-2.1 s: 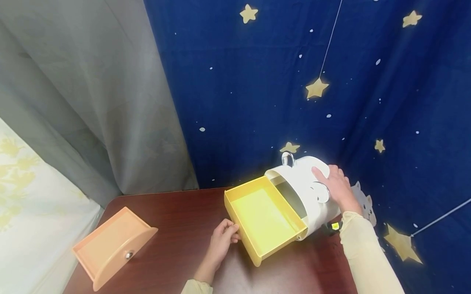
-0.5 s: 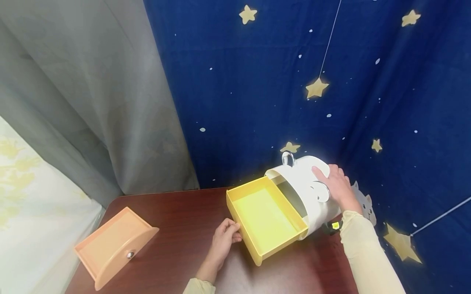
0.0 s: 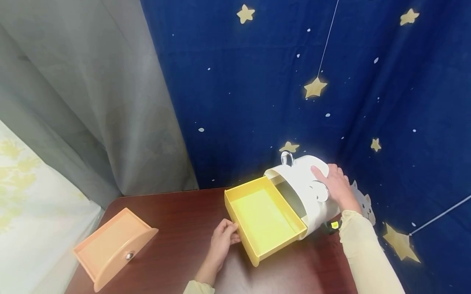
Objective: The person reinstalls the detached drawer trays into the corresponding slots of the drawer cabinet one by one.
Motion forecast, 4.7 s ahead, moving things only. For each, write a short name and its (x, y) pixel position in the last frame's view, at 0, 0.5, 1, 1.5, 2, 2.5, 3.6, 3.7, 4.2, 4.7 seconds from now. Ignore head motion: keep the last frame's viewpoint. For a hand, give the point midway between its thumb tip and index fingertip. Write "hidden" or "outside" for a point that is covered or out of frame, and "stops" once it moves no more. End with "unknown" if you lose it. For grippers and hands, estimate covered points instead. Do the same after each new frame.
left hand: (233, 227) (232, 227) (234, 228) (238, 225) (243, 226) (239, 214) (242, 215) (242, 215) (239, 214) (234, 216)

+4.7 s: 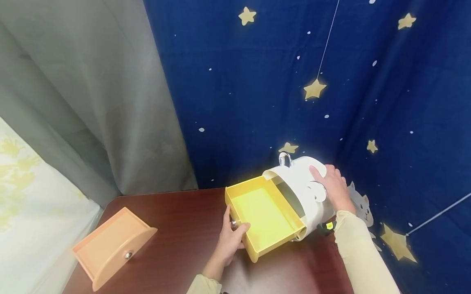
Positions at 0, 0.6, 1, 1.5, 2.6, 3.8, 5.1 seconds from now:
yellow drawer tray: (263, 216) (263, 219) (263, 217) (264, 217) (270, 213) (272, 213) (273, 211)
left hand: (234, 215) (233, 220) (234, 219) (236, 218) (244, 212) (251, 219) (259, 216)

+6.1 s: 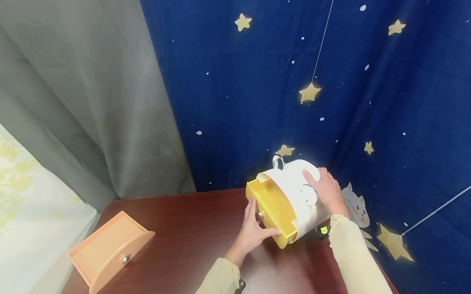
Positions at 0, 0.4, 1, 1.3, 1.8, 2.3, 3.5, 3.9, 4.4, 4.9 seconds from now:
left hand: (261, 212) (266, 209) (270, 207) (270, 206) (270, 207) (258, 209) (130, 249) (131, 254) (126, 259) (124, 257)

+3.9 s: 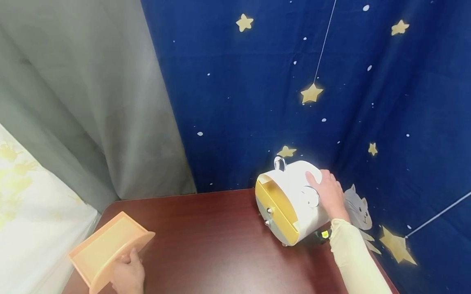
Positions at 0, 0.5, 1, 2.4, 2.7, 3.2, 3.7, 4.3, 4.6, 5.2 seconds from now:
peach drawer tray: (110, 249) (110, 250) (112, 249) (138, 233) (144, 228) (159, 219) (173, 215) (186, 210) (194, 209) (219, 208)
left hand: (131, 256) (126, 260) (124, 259) (129, 255) (134, 251) (141, 241) (151, 235) (160, 228) (166, 224) (189, 220)

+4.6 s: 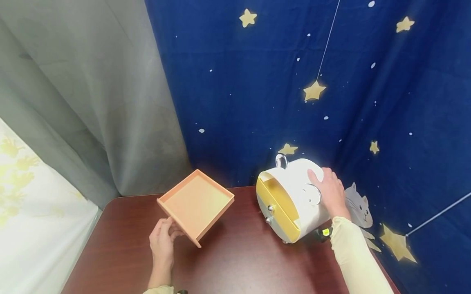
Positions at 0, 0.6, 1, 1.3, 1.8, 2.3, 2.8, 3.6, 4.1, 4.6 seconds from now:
peach drawer tray: (196, 206) (220, 205) (234, 205) (243, 206) (254, 211) (259, 213) (261, 213) (260, 210) (263, 208) (266, 206)
left hand: (167, 221) (190, 218) (204, 216) (213, 216) (221, 218) (228, 218) (230, 218) (231, 216) (236, 212) (243, 211)

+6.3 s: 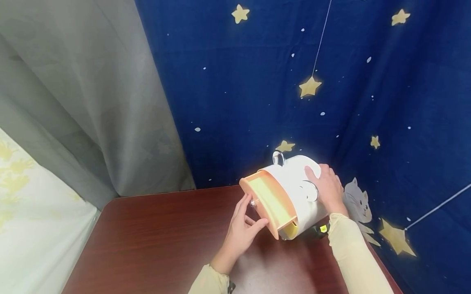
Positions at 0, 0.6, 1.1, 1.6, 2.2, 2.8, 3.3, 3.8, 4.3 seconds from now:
peach drawer tray: (269, 203) (271, 202) (272, 201) (273, 201) (274, 200) (277, 197) stops
left hand: (255, 206) (259, 204) (258, 199) (259, 197) (260, 195) (266, 193) (269, 192) (270, 191) (271, 197)

